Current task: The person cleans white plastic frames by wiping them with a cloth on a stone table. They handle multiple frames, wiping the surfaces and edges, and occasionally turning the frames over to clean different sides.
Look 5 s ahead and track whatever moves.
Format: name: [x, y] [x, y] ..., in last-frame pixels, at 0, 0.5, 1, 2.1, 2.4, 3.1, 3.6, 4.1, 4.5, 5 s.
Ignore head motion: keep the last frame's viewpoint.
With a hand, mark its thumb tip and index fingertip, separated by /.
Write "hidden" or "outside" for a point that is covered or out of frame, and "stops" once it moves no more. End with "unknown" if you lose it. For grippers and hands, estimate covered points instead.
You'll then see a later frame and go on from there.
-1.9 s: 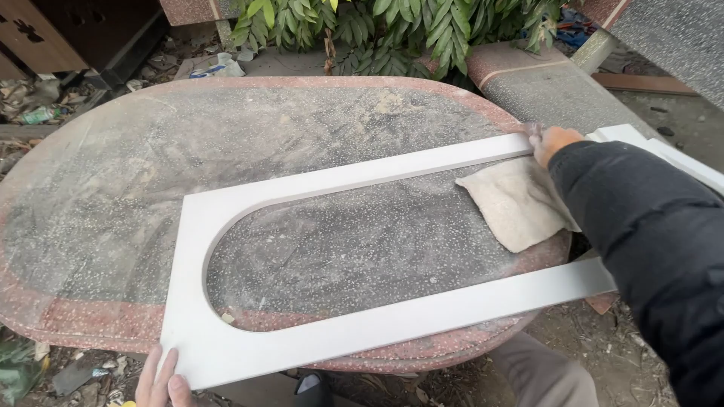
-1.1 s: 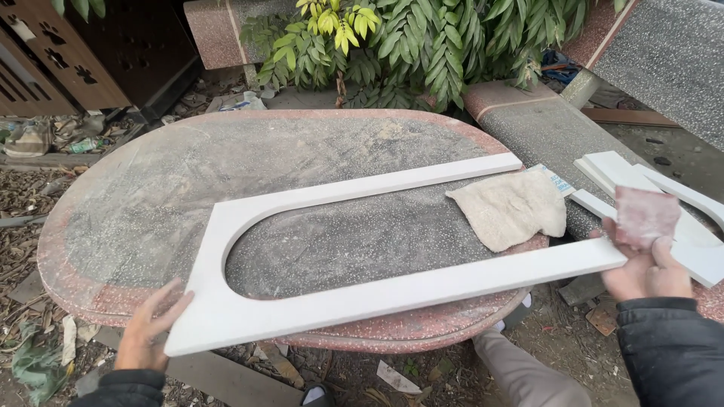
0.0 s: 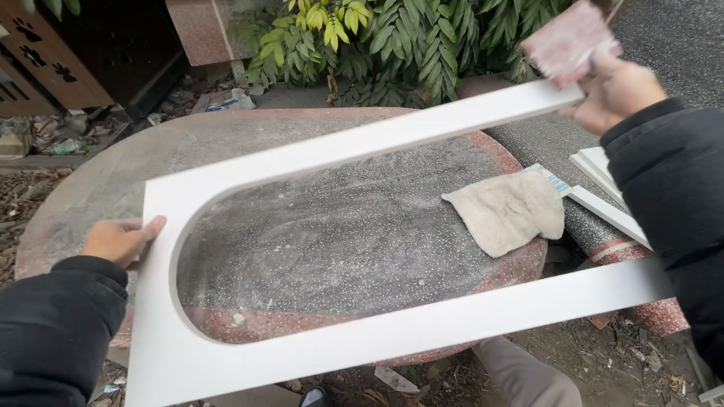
large white U-shaped plastic frame: [402, 329] [391, 331] [383, 335] [383, 335] [383, 335] [374, 330] [370, 331] [375, 329] stops
sandpaper piece, maroon with printed back: [569, 44] [507, 128] [571, 167] [702, 331] [598, 328] [424, 322] [406, 321] [520, 283] [518, 291] [579, 277]
left hand: [162, 217]/[151, 230] [202, 236]/[184, 222] [179, 209]/[168, 208] outside [271, 405]/[236, 379] [369, 354]/[345, 312] [363, 351]/[341, 312] stops
right hand: [598, 40]/[577, 45] [521, 127]/[511, 136] [588, 175]/[586, 195] [716, 374]/[695, 357] outside [414, 347]/[398, 323] [396, 352]/[385, 325] [514, 308]/[506, 289] [492, 321]/[505, 282] [570, 297]/[564, 277]

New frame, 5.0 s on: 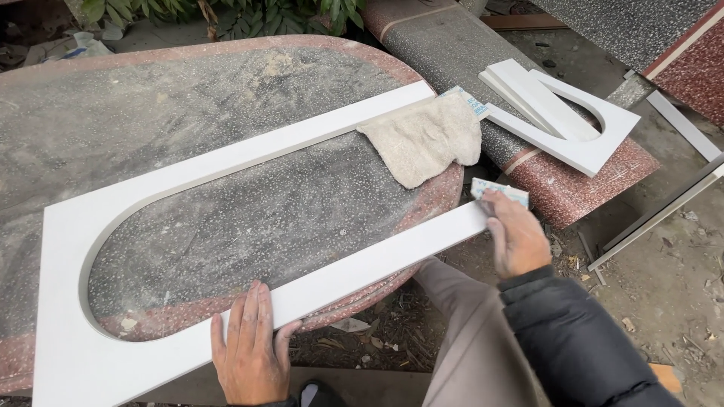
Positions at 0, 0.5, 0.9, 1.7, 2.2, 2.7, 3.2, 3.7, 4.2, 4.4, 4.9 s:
sandpaper piece, maroon with printed back: [499, 197] [483, 191] [462, 205] [472, 204] [515, 190] [499, 180] [484, 193] [478, 206] [448, 236] [479, 207] [516, 199]
right hand: [492, 218]/[486, 199] [481, 212]/[472, 191] [455, 231]/[448, 209] [466, 204]/[461, 194] [494, 204]/[493, 190] [491, 193]/[493, 172] [477, 213]/[468, 200] [480, 195]/[461, 187] [446, 268]/[441, 243] [470, 234]/[474, 207] [505, 216]/[514, 195]

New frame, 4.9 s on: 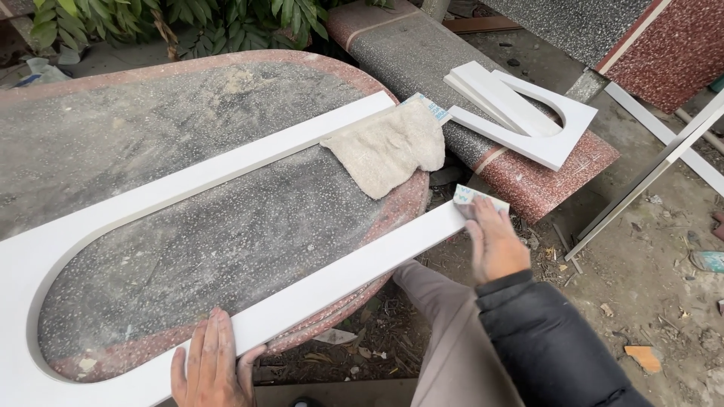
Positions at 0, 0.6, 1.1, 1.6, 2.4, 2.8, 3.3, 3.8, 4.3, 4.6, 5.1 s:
sandpaper piece, maroon with printed back: [481, 202] [472, 192] [401, 236] [468, 200] [461, 187] [422, 214] [407, 235] [475, 197] [461, 200] [301, 289] [350, 259]
right hand: [471, 220]/[479, 198] [469, 208]/[471, 188] [398, 256]/[380, 230] [440, 237]/[451, 201] [447, 206]/[450, 190] [412, 241]/[406, 221] [402, 242]/[397, 262] [479, 217]/[483, 203] [447, 223]/[451, 202] [304, 328]/[292, 325] [356, 287]/[334, 272]

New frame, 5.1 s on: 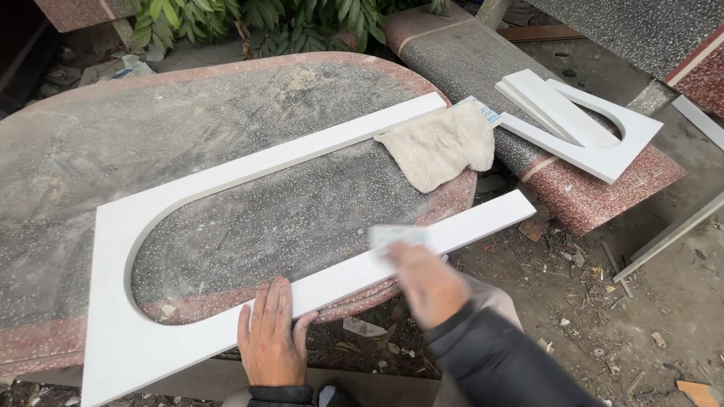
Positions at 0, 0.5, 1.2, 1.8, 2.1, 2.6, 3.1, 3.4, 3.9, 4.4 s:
large white U-shaped plastic frame: [322, 287] [319, 300] [336, 286] [344, 282] [358, 278] [348, 283] [343, 284] [346, 282] [341, 282] [340, 282]
sandpaper piece, maroon with printed back: [399, 243] [425, 288] [389, 279] [312, 292] [333, 281] [346, 279] [293, 317] [131, 352] [182, 346] [121, 344]
left hand: [315, 313]/[285, 281] [364, 332]/[345, 281] [406, 300]/[409, 267] [318, 318]/[336, 280] [345, 313]/[358, 271] [362, 307]/[363, 266] [320, 334]/[309, 301] [160, 351]/[148, 328] [205, 369]/[215, 332] [156, 338]/[147, 322]
right hand: [403, 270]/[384, 253] [457, 286]/[446, 276] [424, 244]/[411, 225] [421, 246]/[409, 228] [417, 246]/[407, 227] [419, 247]/[409, 228] [418, 246]/[408, 228] [419, 245]/[411, 225] stops

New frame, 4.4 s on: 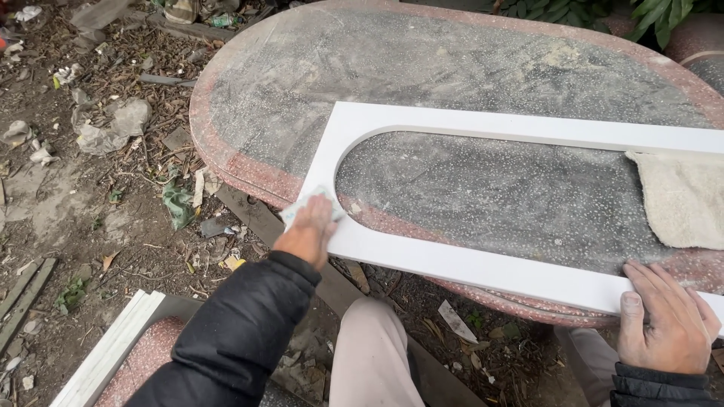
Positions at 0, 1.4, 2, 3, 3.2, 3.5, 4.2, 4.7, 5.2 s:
large white U-shaped plastic frame: [503, 272] [475, 256] [441, 258] [433, 254] [436, 257] [445, 260] [450, 263] [455, 263] [447, 265]
sandpaper piece, maroon with printed back: [311, 210] [384, 163] [319, 139] [364, 95] [358, 107] [383, 104] [393, 115] [409, 110] [415, 119]
left hand: [334, 221]/[331, 206] [372, 153]/[392, 152] [353, 226]/[339, 193] [348, 226]/[335, 191] [348, 229]/[334, 193] [349, 231]/[336, 194] [347, 230]/[335, 193] [348, 233]/[336, 194] [344, 237]/[333, 196]
right hand: [630, 288]/[627, 265] [478, 211]/[492, 148] [323, 160]/[318, 155] [368, 101]/[363, 99] [369, 121]/[355, 118] [391, 121]/[376, 111] [403, 142]/[388, 121] [417, 133]/[405, 117] [413, 143]/[408, 123]

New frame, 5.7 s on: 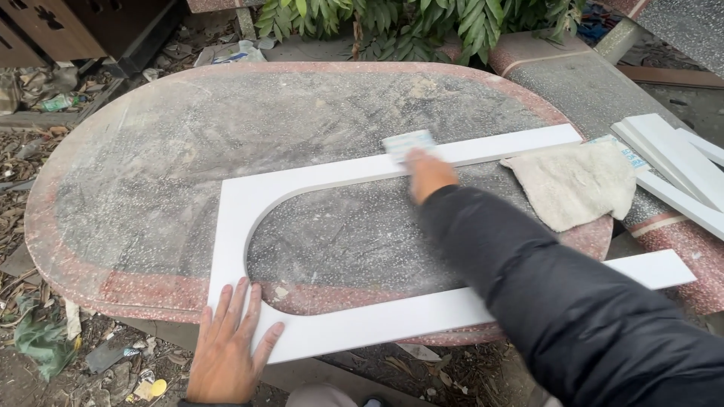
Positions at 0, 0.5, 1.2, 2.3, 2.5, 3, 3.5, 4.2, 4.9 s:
large white U-shaped plastic frame: [441, 311] [437, 314] [433, 323] [432, 326] [434, 326] [429, 327] [443, 308] [449, 87] [432, 115]
sandpaper piece, maroon with printed back: [411, 149] [433, 149] [560, 127] [551, 121] [537, 120] [421, 175] [676, 310] [717, 291] [643, 269]
left hand: [280, 331]/[258, 287] [273, 336]/[253, 285] [233, 242]/[247, 194] [236, 244]/[246, 198] [238, 243]/[248, 196] [238, 247]/[248, 200] [292, 370]/[299, 293] [215, 170]/[35, 118] [232, 284]/[208, 234]
right hand: [424, 178]/[408, 157] [442, 180]/[434, 163] [562, 146]/[560, 146] [551, 128]/[549, 135] [541, 122]/[537, 132] [446, 177]/[453, 197] outside/[703, 341] outside [656, 282]/[672, 292]

